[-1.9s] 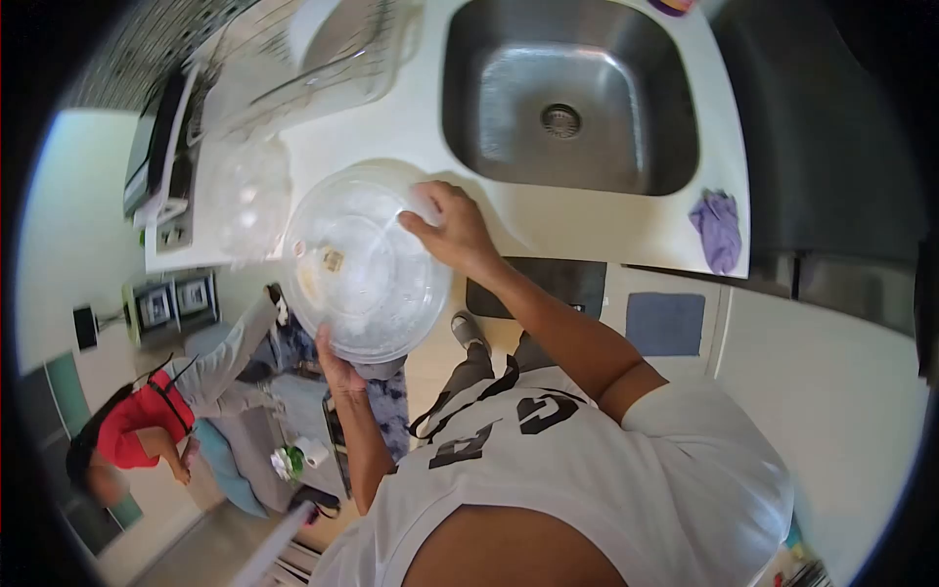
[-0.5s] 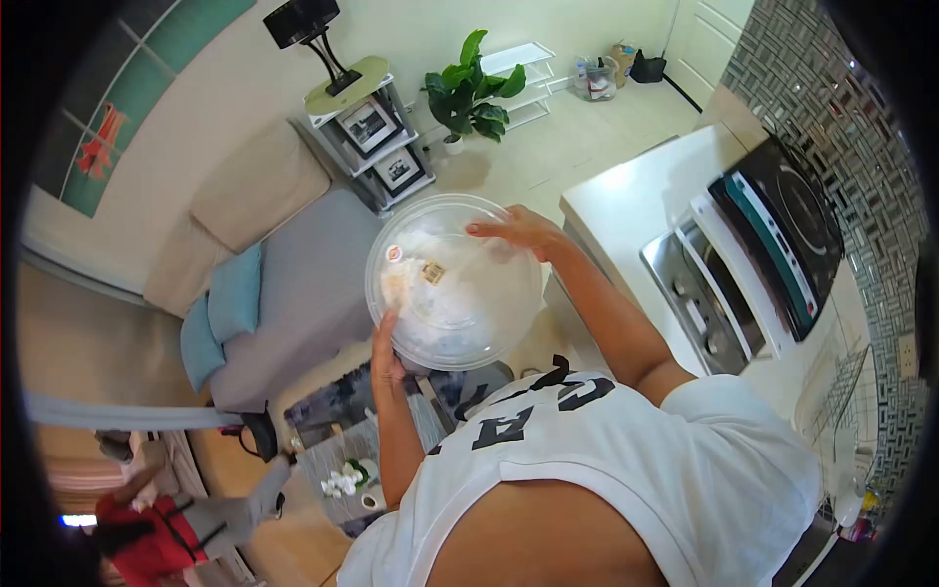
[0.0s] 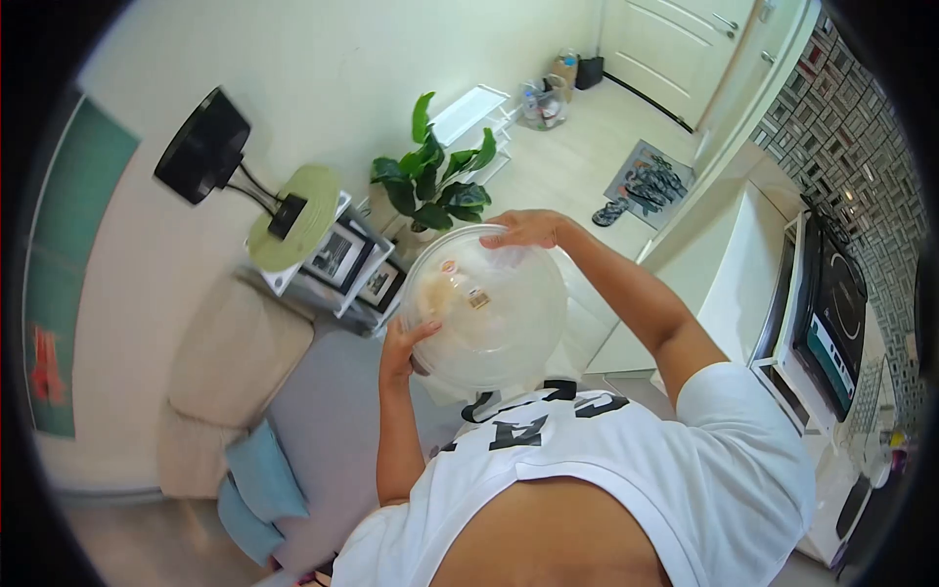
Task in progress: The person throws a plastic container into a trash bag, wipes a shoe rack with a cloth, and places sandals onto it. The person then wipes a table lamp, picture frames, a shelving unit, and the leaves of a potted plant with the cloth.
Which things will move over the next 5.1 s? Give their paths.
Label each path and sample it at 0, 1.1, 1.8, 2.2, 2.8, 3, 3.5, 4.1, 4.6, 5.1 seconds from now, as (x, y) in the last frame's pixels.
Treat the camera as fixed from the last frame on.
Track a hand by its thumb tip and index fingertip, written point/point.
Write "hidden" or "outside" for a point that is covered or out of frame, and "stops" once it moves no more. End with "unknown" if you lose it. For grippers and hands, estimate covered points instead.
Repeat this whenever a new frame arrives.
round clear plastic container: (483, 308) (573, 50) (576, 53) (576, 68) (552, 78) (554, 82) (556, 95) stops
gray cleaning cloth: hidden hidden (552, 39) (554, 73) (564, 93) (562, 89) (563, 88) (556, 76) (517, 58) (483, 93)
left hand: (432, 319)/(432, 302) (556, 17)/(557, 27) (557, 32)/(557, 37) (544, 64)/(549, 72) (555, 90)/(554, 92) (555, 86)/(553, 88) (555, 83)/(555, 86) (545, 70)/(543, 77) (510, 81)/(502, 85) (461, 137)/(449, 148)
right hand: (482, 241)/(477, 239) (578, 17)/(579, 25) (579, 29)/(579, 35) (584, 49)/(584, 54) (563, 62)/(558, 61) (563, 66)/(554, 63) (562, 79)/(550, 76) (559, 66)/(553, 62) (519, 58)/(519, 57) (484, 97)/(484, 98)

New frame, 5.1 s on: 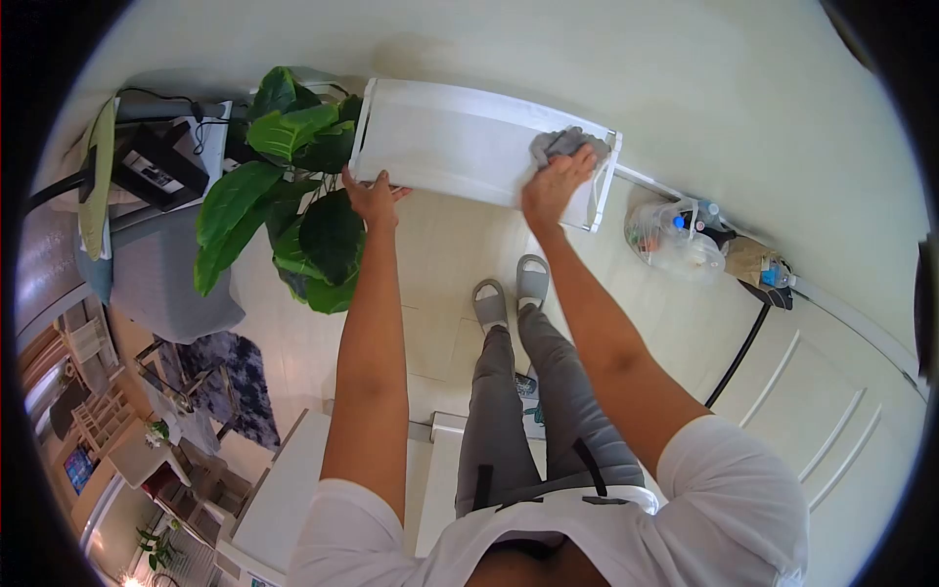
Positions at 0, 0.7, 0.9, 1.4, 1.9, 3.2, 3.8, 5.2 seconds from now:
gray cleaning cloth: (566, 147) (581, 161) (446, 130) (552, 205) (598, 161) (538, 265) hidden hidden
left hand: (386, 171)/(349, 162) (385, 176)/(360, 166) (380, 175)/(358, 163) (381, 174)/(369, 167) (381, 175)/(370, 164) (376, 176)/(370, 167) (452, 185)/(438, 172) (429, 182)/(409, 181)
right hand: (550, 158)/(552, 156) (556, 178)/(556, 149) (441, 156)/(441, 133) (522, 226)/(522, 192) (569, 154)/(578, 146) (555, 277)/(538, 255) (431, 162)/(406, 154) (437, 186)/(433, 176)

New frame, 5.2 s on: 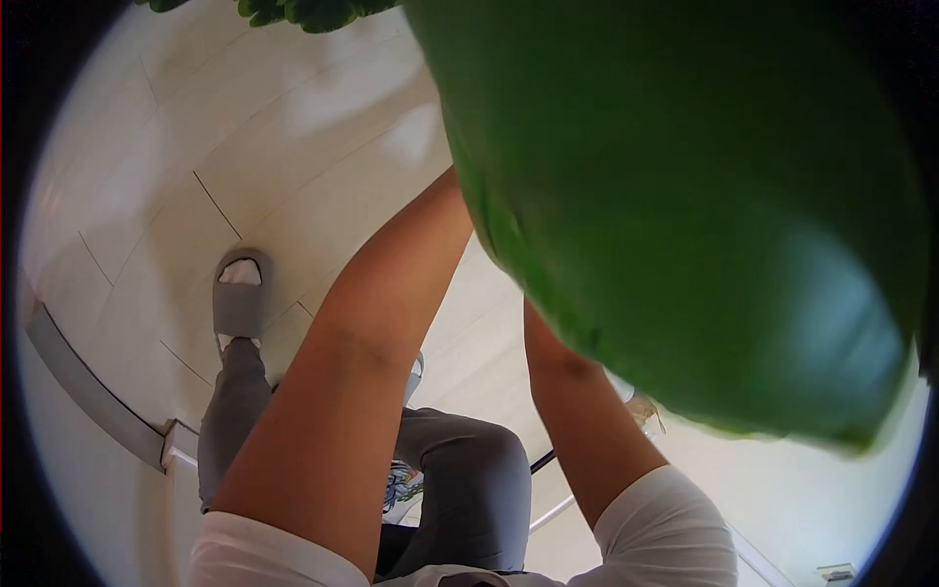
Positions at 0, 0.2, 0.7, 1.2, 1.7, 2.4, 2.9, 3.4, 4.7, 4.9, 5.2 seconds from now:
gray cleaning cloth: hidden hidden hidden (490, 175) hidden hidden hidden (540, 405) (402, 462) (406, 452) (416, 473)
navy flip-flop with yellow pattern: (311, 418) (311, 418) (311, 418) (311, 418) (311, 418) (311, 418) (311, 418) (311, 418) (349, 496) (355, 480) (442, 495)
navy flip-flop with yellow pattern: hidden hidden hidden hidden hidden hidden hidden (420, 504) (420, 504) (398, 500) (483, 519)
left hand: (527, 87)/(494, 53) (533, 84)/(492, 39) (516, 90)/(484, 51) (538, 105)/(505, 47) (538, 104)/(524, 57) (538, 107)/(523, 60) (547, 109)/(530, 58) (561, 294)/(524, 240) (409, 454)/(411, 446) (413, 447)/(414, 440) (430, 460)/(433, 448)
right hand: (545, 106)/(554, 90) (567, 144)/(574, 121) (556, 71)/(564, 50) (516, 201)/(511, 177) (537, 206)/(547, 199) (526, 218)/(538, 212) (520, 206)/(530, 197) (542, 402)/(546, 398) (354, 478)/(362, 496) (375, 471)/(370, 477) (445, 499)/(435, 497)

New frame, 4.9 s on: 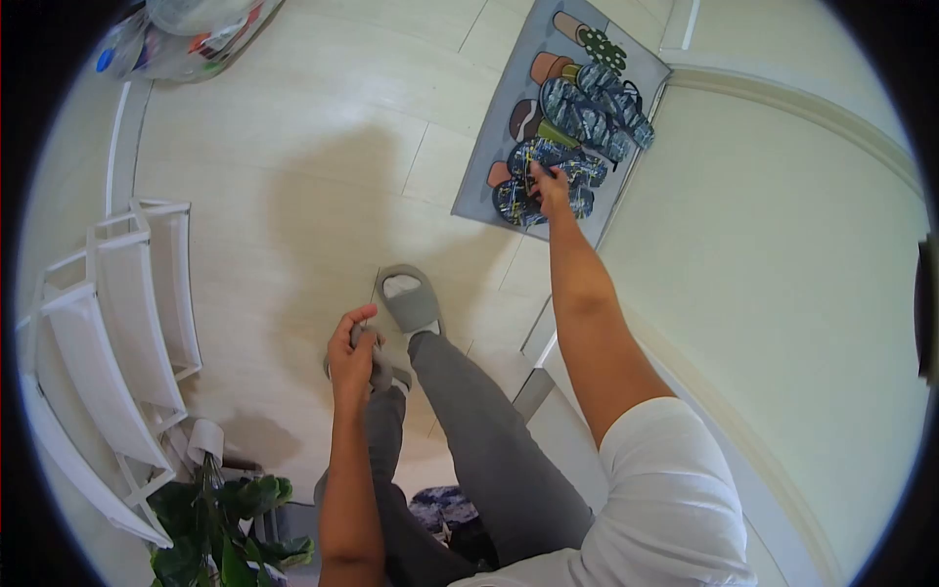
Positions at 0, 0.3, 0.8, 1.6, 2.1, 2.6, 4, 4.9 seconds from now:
gray cleaning cloth: (373, 357) (362, 409) (249, 484) (234, 582) (227, 576) (193, 497) (390, 289) (420, 185)
navy flip-flop with yellow pattern: (540, 203) (459, 227) (198, 430) (178, 532) (172, 524) (168, 457) (127, 427) (127, 427)
navy flip-flop with yellow pattern: (558, 161) (477, 187) (148, 483) (124, 567) hidden (120, 424) (105, 381) (105, 381)
blue-green camouflage flip-flop: (581, 116) (581, 116) (581, 116) (581, 116) (581, 116) (581, 116) (581, 116) (370, 134)
blue-green camouflage flip-flop: (616, 103) (616, 103) (616, 103) (616, 103) (616, 103) (616, 103) (619, 98) (434, 104)
left hand: (371, 334)/(374, 311) (352, 380)/(348, 355) (255, 474)/(223, 459) (201, 569)/(193, 559) (190, 561)/(184, 548) (155, 483)/(156, 474) (373, 249)/(352, 239) (412, 145)/(372, 166)
right hand: (531, 165)/(548, 161) (490, 178)/(490, 193) (183, 404)/(185, 410) (147, 555)/(150, 538) (137, 566)/(137, 557) (98, 458)/(92, 439) (603, 120)/(625, 108) (450, 167)/(461, 116)

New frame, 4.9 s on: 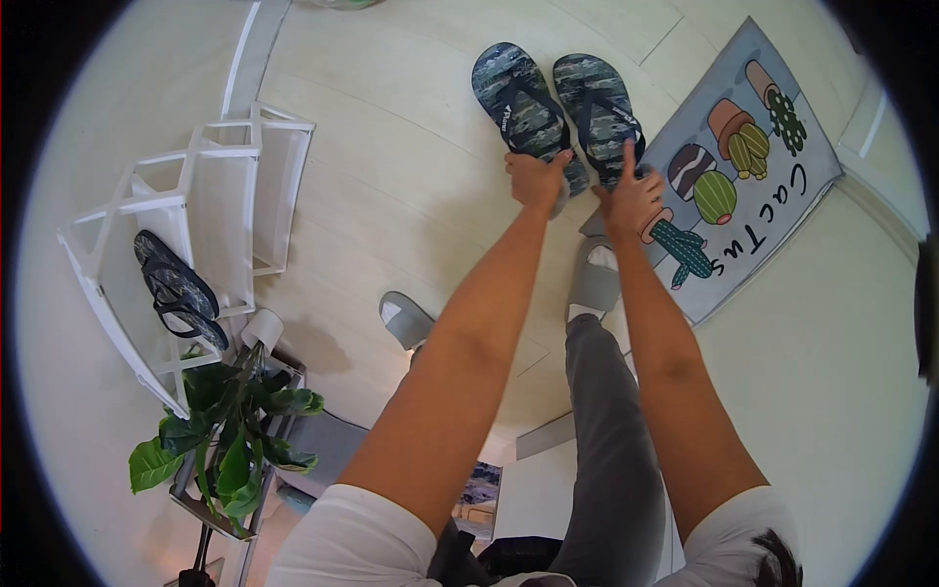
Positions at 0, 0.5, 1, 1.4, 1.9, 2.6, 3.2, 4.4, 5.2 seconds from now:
gray cleaning cloth: (559, 195) (466, 257) (460, 362) (369, 371) (266, 296) (274, 293) (269, 198) (382, 483) hidden
blue-green camouflage flip-flop: (525, 114) (449, 167) (480, 253) (350, 292) (253, 280) (245, 265) (243, 271) (243, 271) hidden
blue-green camouflage flip-flop: (600, 117) (699, 175) (497, 268) (336, 278) (200, 255) (229, 238) (220, 232) stops
left hand: (565, 152)/(516, 155) (468, 198)/(481, 202) (453, 299)/(467, 295) (345, 332)/(357, 317) (234, 280)/(238, 268) (248, 275)/(252, 271) (286, 263)/(292, 260) (333, 505)/(321, 494) outside
right hand: (597, 187)/(625, 139) (649, 191)/(638, 186) (561, 261)/(542, 273) (419, 301)/(430, 281) (231, 247)/(221, 222) (260, 233)/(254, 211) (277, 208)/(273, 198) (378, 472)/(357, 466) outside

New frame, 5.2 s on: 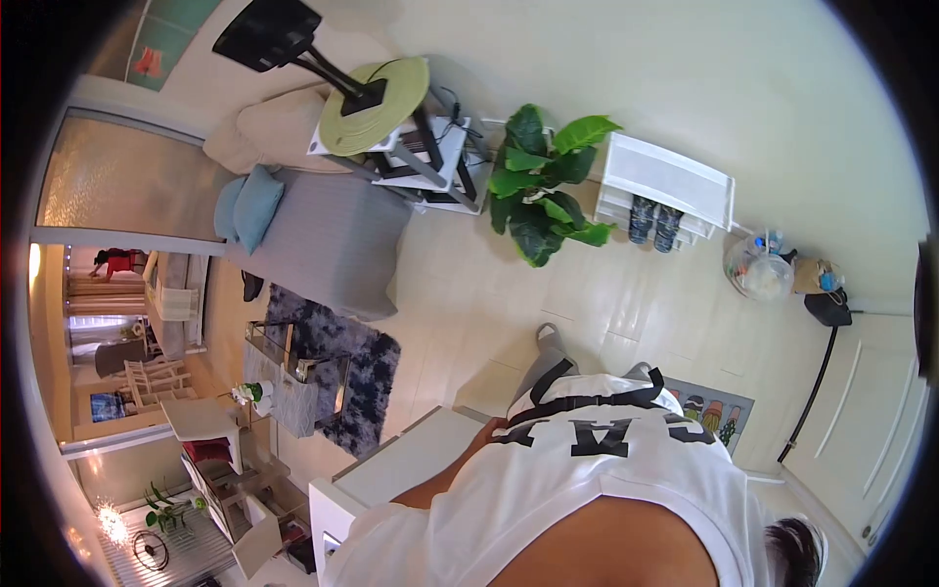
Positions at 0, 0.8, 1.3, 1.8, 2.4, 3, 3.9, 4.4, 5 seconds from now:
gray cleaning cloth: hidden hidden hidden (349, 168) (341, 100) (362, 81) (320, 95) (367, 109) (346, 118)
black table lamp: (301, 53) (301, 53) (301, 53) (301, 53) (301, 53) (318, 59) (337, 53) (331, 64) (305, 59)
round green woven placemat: (373, 106) (373, 106) (373, 106) (373, 106) (373, 106) (373, 106) (342, 107) (318, 101) (322, 101)
left hand: (512, 428)/(512, 418) (429, 400)/(430, 396) (363, 374)/(367, 372) (313, 169)/(313, 160) (333, 118)/(334, 107) (336, 111)/(332, 101) (315, 129)/(310, 121) (330, 71)/(324, 63) (325, 76)/(318, 69)
right hand: (667, 448)/(668, 434) (585, 335)/(586, 331) (481, 362)/(489, 360) (351, 161)/(350, 154) (338, 116)/(332, 105) (357, 75)/(357, 78) (321, 106)/(314, 100) (372, 119)/(367, 108) (344, 105)/(350, 108)

